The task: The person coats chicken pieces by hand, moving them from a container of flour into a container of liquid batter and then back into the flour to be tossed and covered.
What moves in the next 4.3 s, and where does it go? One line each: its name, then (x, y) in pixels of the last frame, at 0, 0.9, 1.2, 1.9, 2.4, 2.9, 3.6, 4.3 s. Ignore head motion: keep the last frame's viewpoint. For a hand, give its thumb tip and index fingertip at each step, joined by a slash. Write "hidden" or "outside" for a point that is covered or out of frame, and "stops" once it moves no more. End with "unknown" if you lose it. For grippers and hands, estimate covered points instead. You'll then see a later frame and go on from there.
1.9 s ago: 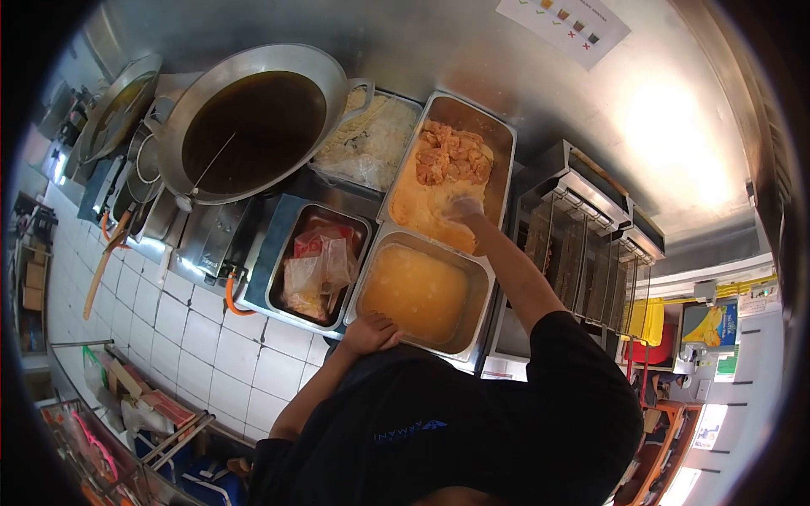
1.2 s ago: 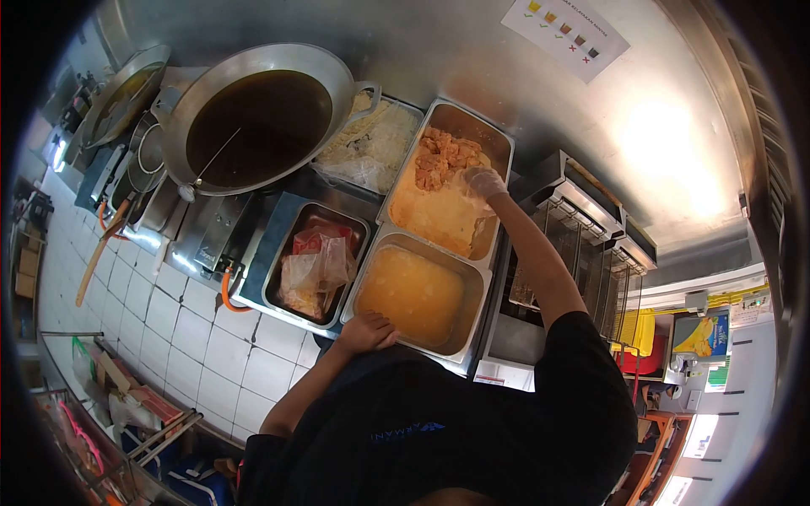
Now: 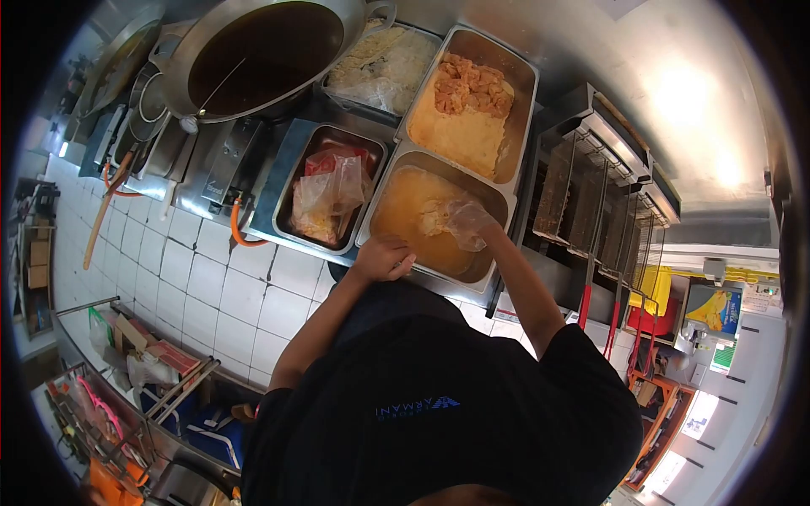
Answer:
floured chicken piece: (434, 218) (439, 206) (444, 205) (448, 207) (434, 223) (478, 145) (440, 144) hidden
right hand: (453, 227)/(448, 220) (452, 218)/(456, 209) (458, 215)/(463, 205) (458, 217)/(468, 205) (451, 229)/(454, 220) (487, 130)/(489, 121) (439, 159)/(441, 151) (452, 150)/(453, 147)

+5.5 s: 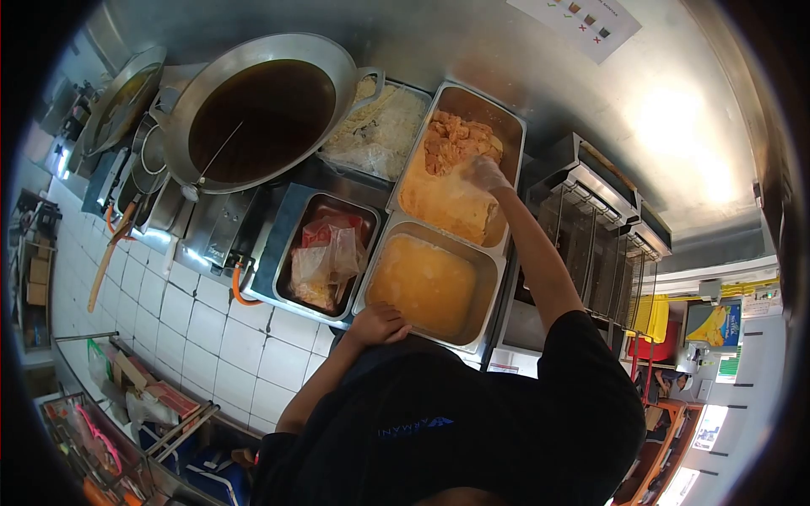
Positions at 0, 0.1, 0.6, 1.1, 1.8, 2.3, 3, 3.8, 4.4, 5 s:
floured chicken piece: hidden (464, 174) (459, 198) (460, 228) (416, 273) (415, 271) (416, 268) (427, 272) (437, 266) (463, 192)
left hand: (408, 328)/(398, 327) (408, 328)/(398, 327) (409, 328)/(398, 327) (406, 333)/(398, 331) (403, 335)/(399, 332) (403, 336)/(400, 332) (403, 335)/(396, 332) (405, 339)/(399, 334) (367, 361)/(382, 358) (331, 385)/(336, 363)
right hand: (461, 177)/(467, 164) (463, 179)/(468, 165) (463, 187)/(467, 180) (476, 236)/(474, 235) (432, 275)/(437, 273) (427, 278)/(432, 276) (413, 278)/(424, 264) (447, 275)/(445, 269) (461, 256)/(463, 240) (485, 179)/(487, 168)

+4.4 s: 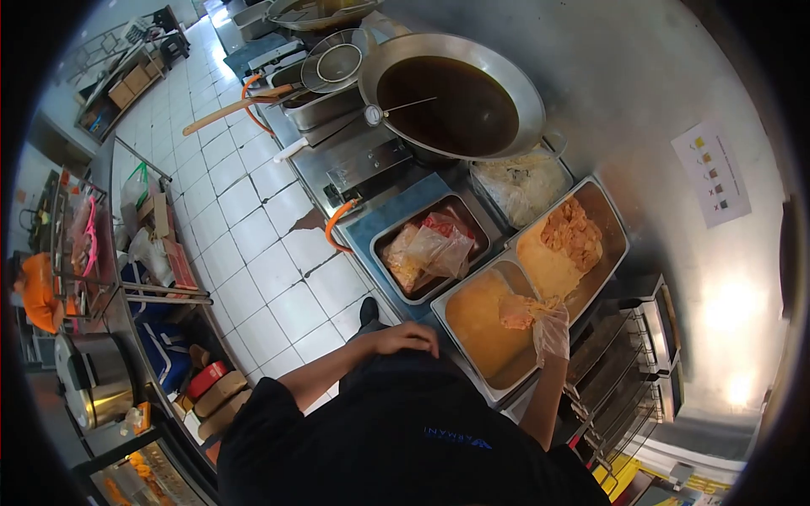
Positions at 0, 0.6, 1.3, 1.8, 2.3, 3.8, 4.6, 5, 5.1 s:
floured chicken piece: (519, 311) (570, 268) (563, 269) (565, 269) (563, 267) hidden hidden hidden hidden
left hand: (430, 347)/(437, 354) (365, 351)/(377, 337) (547, 333)/(546, 314) (555, 324)/(555, 321) (510, 329)/(511, 323) (477, 337)/(468, 335) stops
right hand: (543, 314)/(550, 303) (592, 267)/(597, 261) (579, 282)/(566, 262) (580, 285)/(568, 270) (563, 262)/(558, 253) (542, 287)/(542, 267) (539, 304)/(542, 303) (523, 286)/(525, 277) (528, 281)/(529, 271)

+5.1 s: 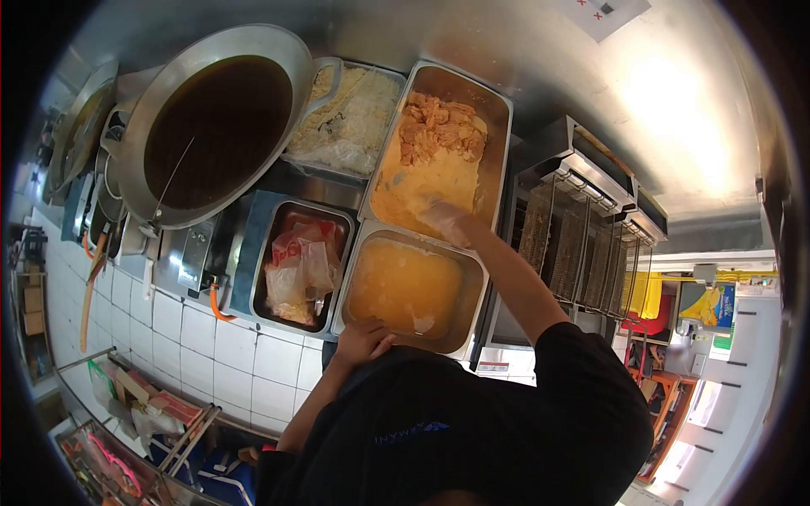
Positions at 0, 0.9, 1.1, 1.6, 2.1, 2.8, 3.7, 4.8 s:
right hand: (418, 218)/(415, 204) (429, 211)/(424, 204) (407, 219)/(406, 210) (412, 217)/(413, 215) (398, 204)/(398, 198) (449, 207)/(432, 185) (440, 199)/(439, 195) (435, 197)/(437, 197)

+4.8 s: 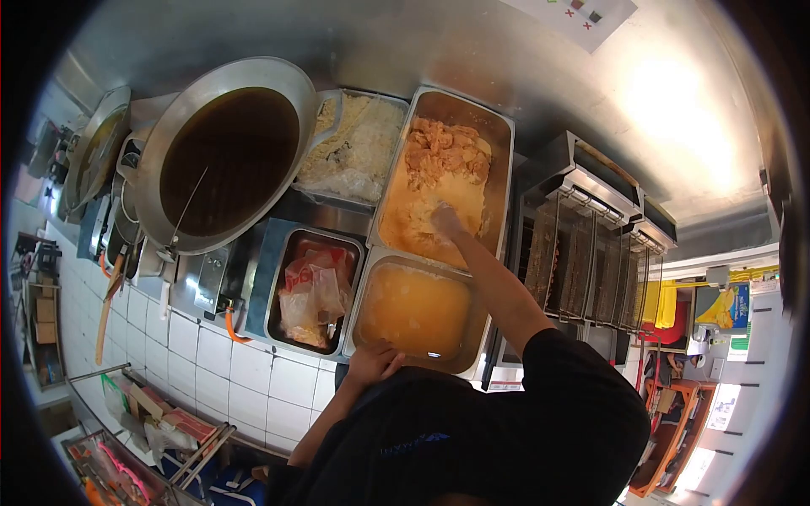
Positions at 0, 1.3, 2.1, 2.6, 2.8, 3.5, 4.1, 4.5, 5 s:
right hand: (442, 221)/(444, 220) (428, 181)/(430, 168) (425, 250)/(425, 243) (411, 248)/(413, 250) (427, 235)/(432, 238) (413, 227)/(417, 222) (431, 237)/(434, 232) (412, 176)/(416, 175) (429, 243)/(434, 245)

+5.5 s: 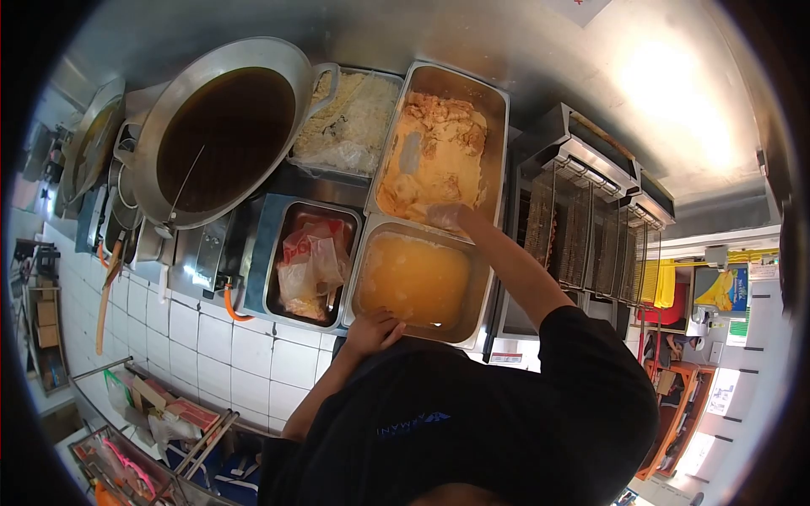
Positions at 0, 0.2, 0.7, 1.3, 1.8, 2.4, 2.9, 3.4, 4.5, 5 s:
right hand: (432, 224)/(438, 226) (423, 220)/(428, 221) (397, 210)/(404, 208) (405, 206)/(409, 206) (435, 171)/(439, 168) (425, 214)/(421, 204) (410, 196)/(408, 184) (392, 195)/(395, 193) (399, 196)/(401, 196) (451, 218)/(457, 221)

